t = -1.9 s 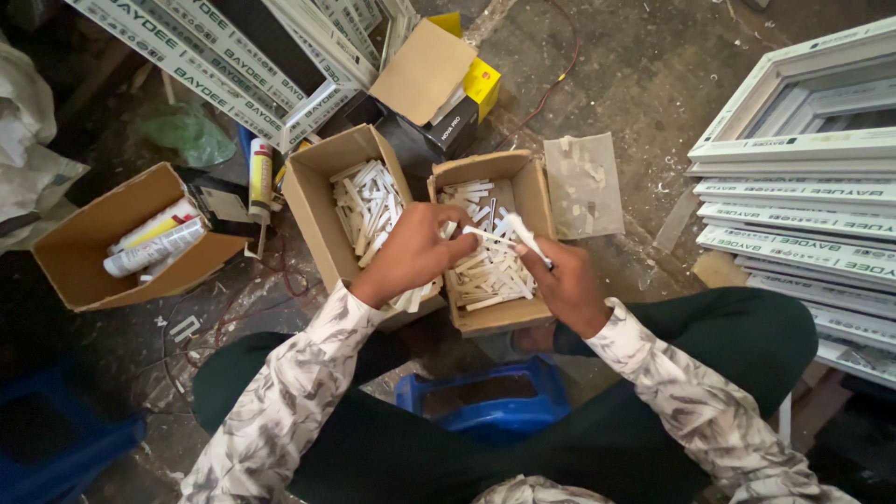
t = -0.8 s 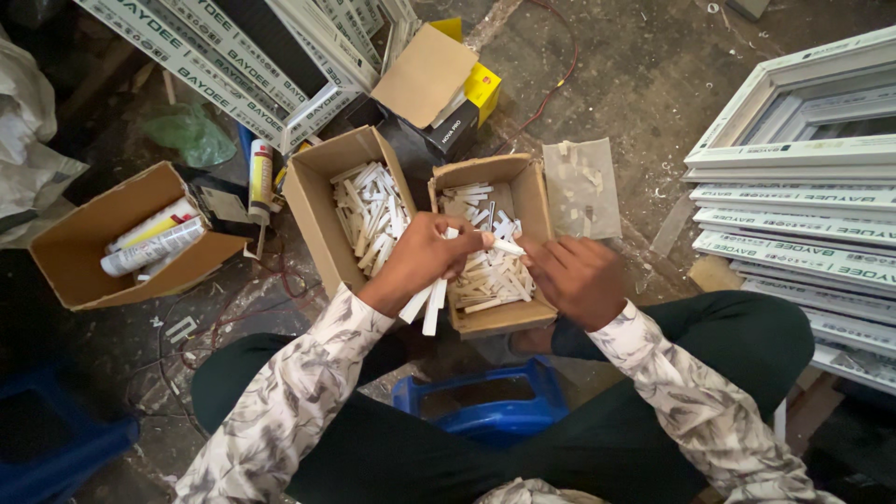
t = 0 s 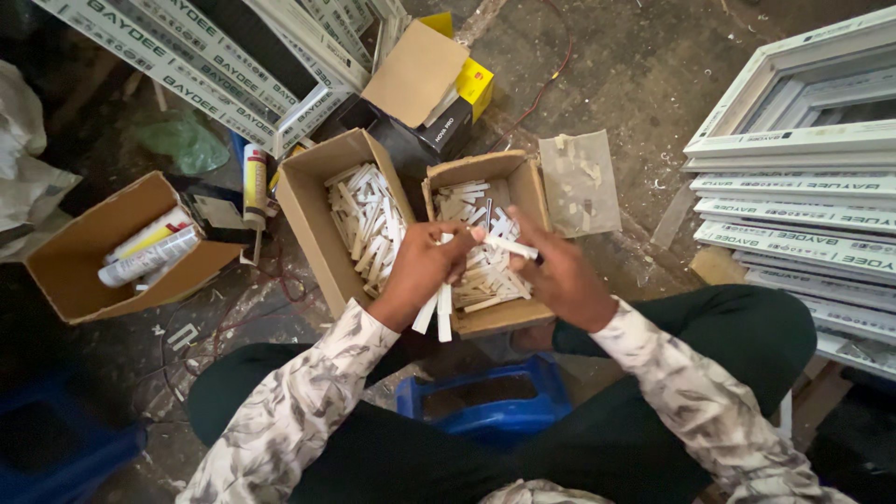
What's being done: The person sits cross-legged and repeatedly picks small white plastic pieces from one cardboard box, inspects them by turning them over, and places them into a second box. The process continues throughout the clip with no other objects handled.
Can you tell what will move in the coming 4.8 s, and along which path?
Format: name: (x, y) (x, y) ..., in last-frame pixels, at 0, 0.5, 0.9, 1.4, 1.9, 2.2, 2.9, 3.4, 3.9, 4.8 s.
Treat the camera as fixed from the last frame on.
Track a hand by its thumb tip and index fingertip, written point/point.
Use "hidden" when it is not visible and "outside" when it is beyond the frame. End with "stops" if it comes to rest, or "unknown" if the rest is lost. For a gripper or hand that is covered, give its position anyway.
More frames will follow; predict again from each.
bunch of white plastic pieces: (437, 307) (436, 314) (437, 314) (456, 327) (452, 327) (447, 325) (441, 325) (458, 322) (472, 320) (467, 286)
left hand: (482, 234)/(478, 257) (485, 253)/(492, 244) (490, 253)/(495, 246) (501, 257)/(505, 274) (503, 256)/(499, 274) (495, 247)/(489, 251) (487, 245)/(477, 248) (393, 227)/(371, 227) (493, 247)/(495, 258) (450, 225)/(489, 244)
right hand: (513, 262)/(510, 217) (540, 266)/(521, 237) (541, 257)/(523, 236) (523, 280)/(522, 261) (529, 277)/(516, 262) (522, 276)/(516, 243) (526, 267)/(509, 246) (505, 272)/(488, 266) (483, 312)/(481, 321) (499, 287)/(478, 289)

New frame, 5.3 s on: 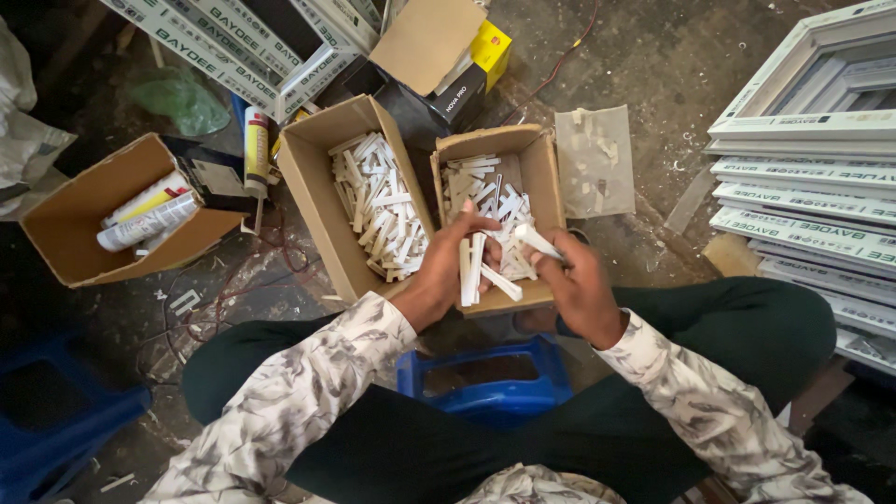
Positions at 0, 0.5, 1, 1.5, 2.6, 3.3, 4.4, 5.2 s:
bunch of white plastic pieces: (475, 269) (490, 303) (467, 312) (447, 322) (463, 291) (469, 300) (444, 281) (454, 290)
small white plastic piece: (539, 244) (506, 278) (572, 232) (518, 281) (510, 264) (510, 255) (506, 237) (514, 247)
left hand: (464, 202)/(500, 229) (479, 232)/(524, 251) (501, 239)/(512, 249) (517, 254)/(510, 246) (491, 238)/(486, 233) (498, 244)/(498, 241) (468, 211)/(486, 219) (487, 232)/(505, 235)
right hand: (534, 257)/(531, 251) (495, 293)/(497, 269) (534, 254)/(527, 250) (503, 296)/(505, 276) (512, 277)/(513, 271) (519, 283)/(511, 270) (519, 275)/(518, 227) (535, 262)/(529, 243)

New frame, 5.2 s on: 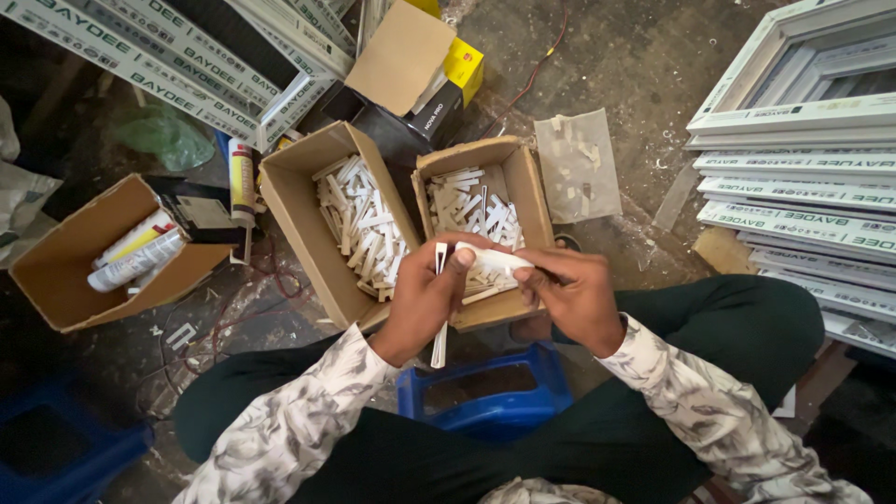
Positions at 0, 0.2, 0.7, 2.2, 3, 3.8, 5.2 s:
bunch of white plastic pieces: (440, 308) (439, 307) (348, 203) hidden hidden hidden hidden
small white plastic piece: hidden hidden hidden (319, 186) (348, 207) (443, 250) (434, 240)
small white plastic piece: hidden hidden hidden (303, 228) (325, 231) (422, 237) (402, 217)
left hand: (468, 248)/(487, 249) (463, 247)/(479, 252) (372, 186)/(361, 185) (334, 201)/(329, 189) (357, 210)/(361, 200) (444, 242)/(449, 240) (431, 218)/(437, 224)
right hand: (519, 273)/(513, 255) (512, 276)/(503, 264) (513, 259)/(501, 259) (457, 255)/(440, 209) (434, 213)/(438, 210) (523, 217)/(513, 193) (510, 276)/(515, 273)

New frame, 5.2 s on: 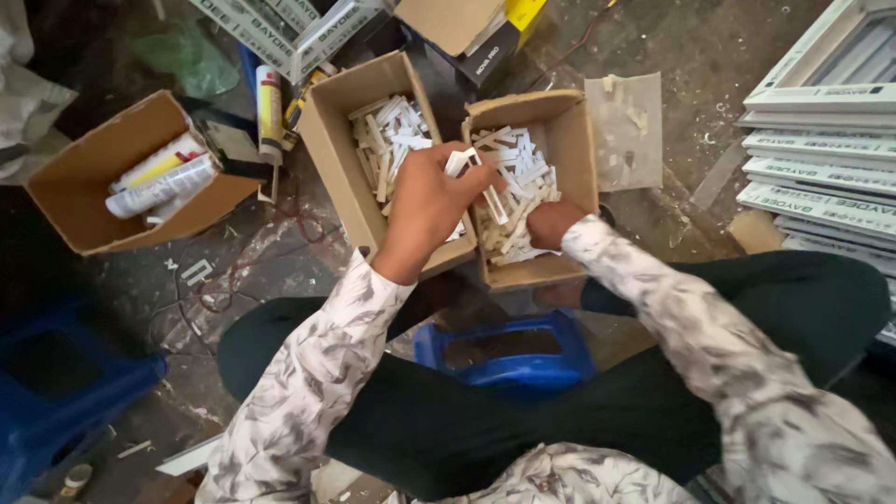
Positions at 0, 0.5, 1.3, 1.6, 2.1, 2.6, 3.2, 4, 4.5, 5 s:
small white plastic piece: (489, 192) (492, 189) (515, 194) (513, 194) (523, 196) (527, 193) (528, 202) (548, 198) (536, 197) (540, 200)
small white plastic piece: (456, 164) (457, 167) (486, 181) (483, 178) (486, 182) (485, 185) (505, 210) (492, 190) (502, 201) (506, 201)
small white plastic piece: hidden (528, 193) (534, 197) (531, 198) (533, 203) (536, 200) (541, 210) (600, 174) (575, 210) (576, 210)
left hand: (490, 167)/(492, 174) (490, 165)/(496, 178) (515, 180)/(521, 188) (507, 175)/(518, 191) (519, 169)/(527, 195) (521, 171)/(526, 201) (539, 210)/(535, 202) (533, 175)/(541, 191) (533, 192)/(536, 191) (534, 195)/(535, 197)
right hand: (538, 242)/(543, 239) (546, 219)/(531, 205) (540, 221)/(549, 207) (543, 220)/(549, 206) (544, 222)/(550, 209) (545, 220)/(549, 211) (560, 258)/(551, 227) (638, 183)/(638, 177) (580, 211)/(580, 186) (583, 210)/(594, 189)

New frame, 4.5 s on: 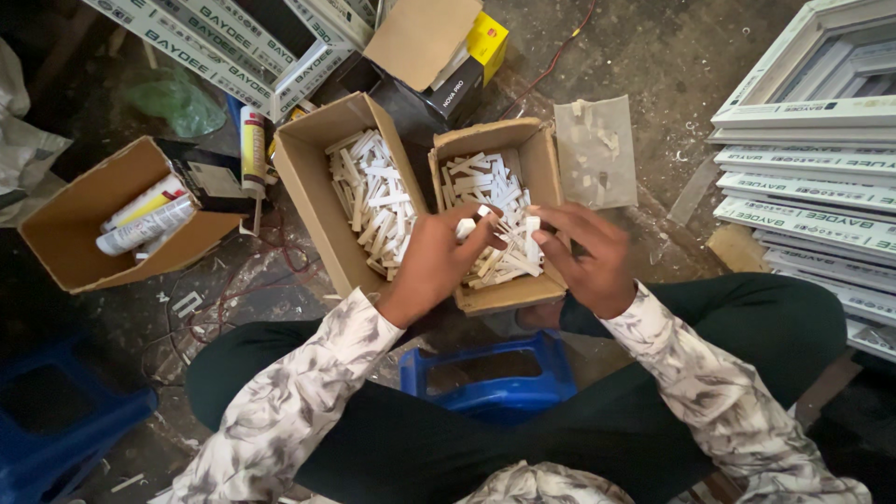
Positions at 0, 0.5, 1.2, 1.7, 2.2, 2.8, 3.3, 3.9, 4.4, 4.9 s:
small white plastic piece: (497, 224) (501, 226) (504, 234) (511, 236) (507, 239) (497, 225) (488, 223) (495, 234) (501, 236) (498, 242)
small white plastic piece: (465, 228) (469, 228) (483, 245) (488, 250) (472, 233) (454, 222) (435, 216) (452, 231) (459, 242) (457, 250)
small white plastic piece: (533, 235) (535, 235) (533, 240) (525, 229) (515, 244) (504, 229) (496, 227) (501, 237) stops
left hand: (492, 219)/(498, 217) (494, 222)/(498, 224) (506, 242)/(502, 231) (512, 250)/(517, 221) (500, 229)/(508, 221) (493, 213)/(499, 217) (474, 206)/(485, 211) (488, 227)/(493, 228) (490, 238)/(500, 228) (487, 241)/(492, 236)
right hand: (538, 236)/(536, 213) (542, 235)/(549, 215) (539, 239)/(542, 228) (521, 256)/(521, 236) (513, 264)/(519, 225) (525, 252)/(518, 233) (526, 248)/(510, 225) (529, 248)/(520, 233) (521, 255)/(519, 234) (521, 264)/(521, 247)

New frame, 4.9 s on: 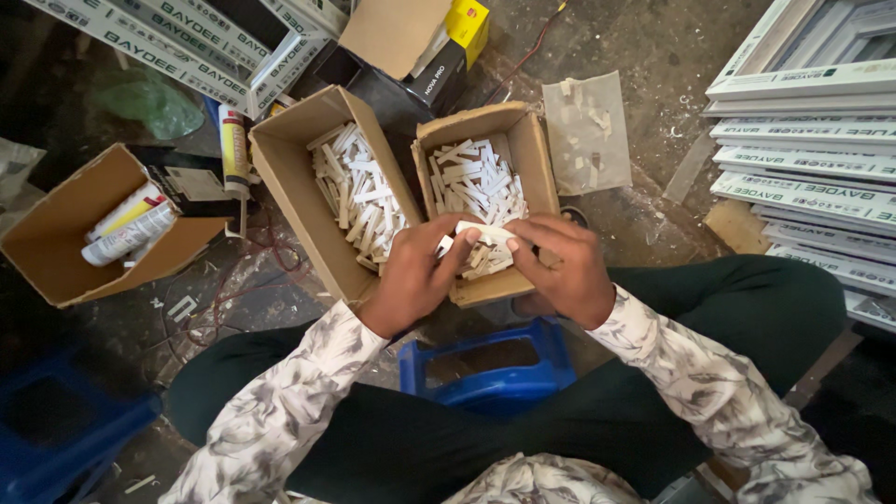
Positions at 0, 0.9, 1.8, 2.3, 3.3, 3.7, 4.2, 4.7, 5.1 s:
small white plastic piece: (444, 245) (443, 241) (430, 241) (443, 251) (390, 180) (388, 155) (409, 182) (443, 209) (455, 188)
small white plastic piece: hidden hidden hidden hidden hidden hidden (502, 178) (518, 207) (509, 216)
left hand: (473, 234)/(479, 228) (486, 244)/(481, 220) (460, 243)/(467, 219) (449, 257)/(477, 222) (398, 196)/(392, 165) (402, 160)/(410, 153) (436, 191)/(432, 175) (451, 179)/(455, 171) (454, 176)/(468, 161)
right hand: (510, 255)/(509, 238) (522, 227)/(522, 210) (523, 239)/(503, 223) (534, 237)/(509, 225) (509, 200)/(504, 190) (509, 193)/(510, 191) (518, 204)/(512, 187) (526, 217)/(528, 209) (516, 219)/(512, 204)

